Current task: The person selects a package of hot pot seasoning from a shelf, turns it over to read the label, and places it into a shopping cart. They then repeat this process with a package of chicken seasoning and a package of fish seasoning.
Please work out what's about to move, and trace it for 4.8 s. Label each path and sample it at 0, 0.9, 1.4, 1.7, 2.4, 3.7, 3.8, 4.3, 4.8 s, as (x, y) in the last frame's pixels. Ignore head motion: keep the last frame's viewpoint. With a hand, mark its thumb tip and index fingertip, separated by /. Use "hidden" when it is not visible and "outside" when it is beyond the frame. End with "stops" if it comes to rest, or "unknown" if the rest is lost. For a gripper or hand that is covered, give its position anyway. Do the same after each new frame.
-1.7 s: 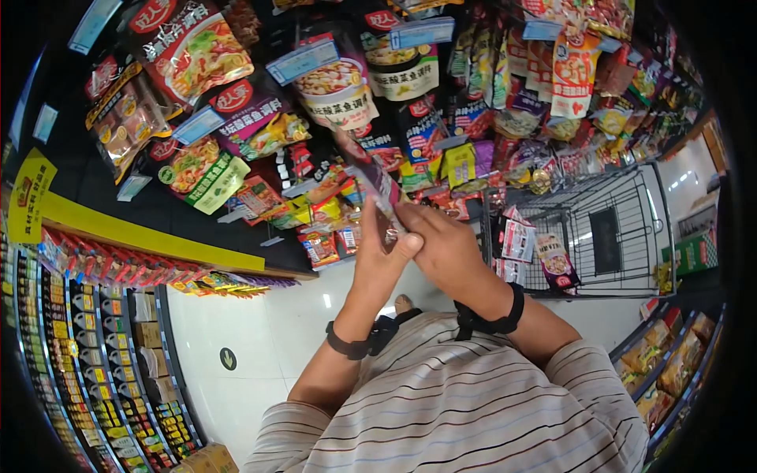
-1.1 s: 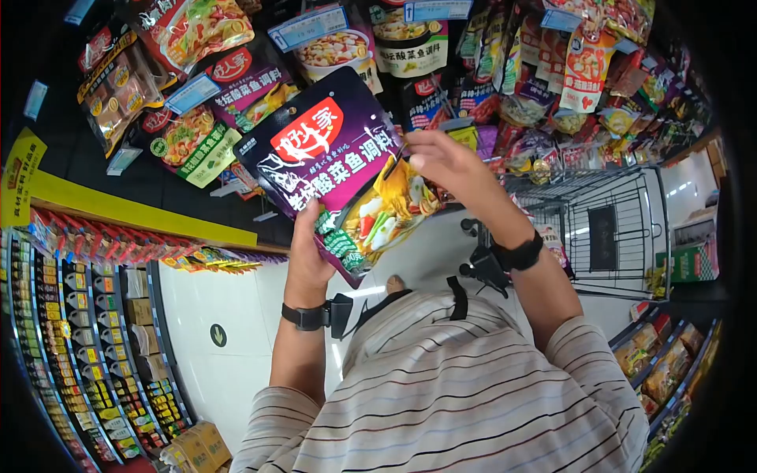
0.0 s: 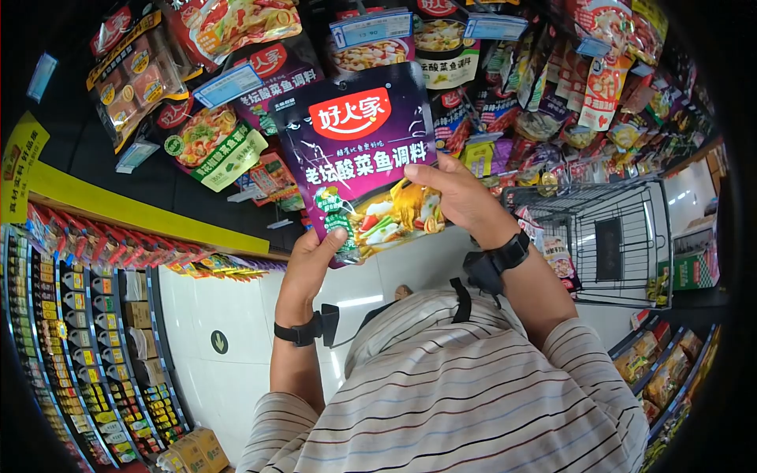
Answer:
dark purple fish seasoning pouch: (361, 163) (355, 154) (354, 152) (355, 152) (292, 131) (280, 116) (280, 116) (270, 125) (257, 124)
left hand: (344, 230)/(353, 218) (210, 131)/(230, 118) (206, 119)/(231, 103) (192, 119)/(222, 109) (171, 109)/(211, 93) (181, 104)/(214, 93) (181, 103)/(215, 92) (191, 102)/(222, 94) (192, 102)/(222, 96)
right hand: (410, 166)/(397, 155) (390, 158)/(382, 150) (389, 158)/(380, 153) (379, 157)/(372, 152) (315, 142)/(311, 139) (299, 124)/(295, 123) (299, 123)/(294, 122) (296, 129)/(295, 123) (285, 147)/(284, 131)

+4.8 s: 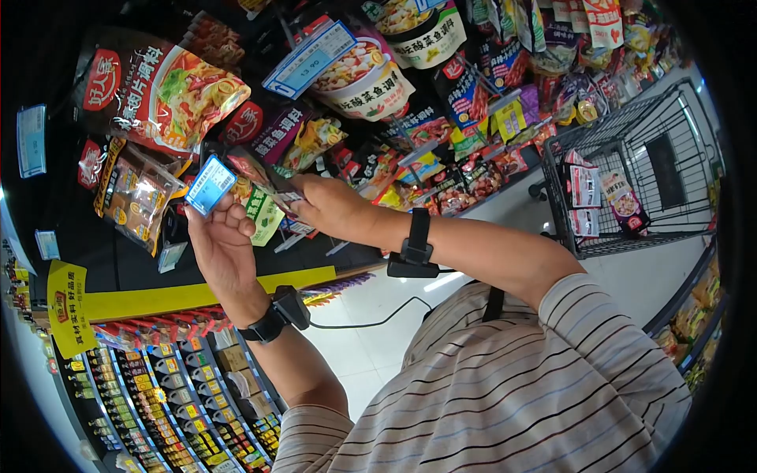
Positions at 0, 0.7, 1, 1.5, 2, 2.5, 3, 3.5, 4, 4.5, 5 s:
dark purple fish seasoning pouch: (266, 183) (282, 172) (280, 167) (280, 152) stops
blue price tag holder: (211, 186) (210, 187) (209, 186) (205, 186) (321, 58) stops
left hand: (185, 214)/(209, 194) (188, 213)/(210, 195) (188, 216)/(213, 196) (191, 215)/(216, 199) (213, 220)/(239, 198) (385, 218)/(412, 216) (533, 224)/(528, 229) (574, 219)/(564, 226) (596, 225)/(579, 235) (587, 226)/(578, 232) (579, 230)/(571, 238)
right hand: (297, 203)/(289, 187) (311, 171)/(309, 174) (313, 161)/(319, 173) (306, 141)/(311, 148) (365, 154)/(365, 141) (507, 173)/(496, 188) (600, 220)/(591, 220) (656, 171)/(651, 172) (603, 220)/(602, 213) (606, 217)/(607, 222) (617, 213)/(613, 212)

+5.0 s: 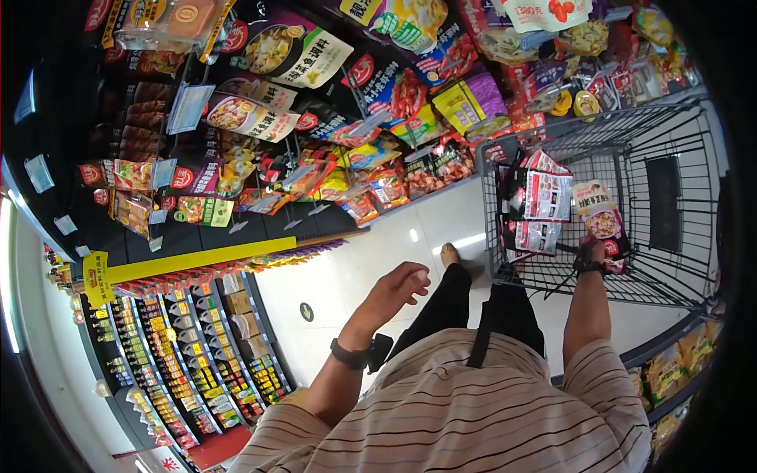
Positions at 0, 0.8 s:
cream and purple seasoning pouch: (602, 219) (637, 250)
left hand: (422, 273)/(427, 274) (413, 247)/(427, 236)
right hand: (592, 233)/(589, 230) (680, 277)/(673, 275)

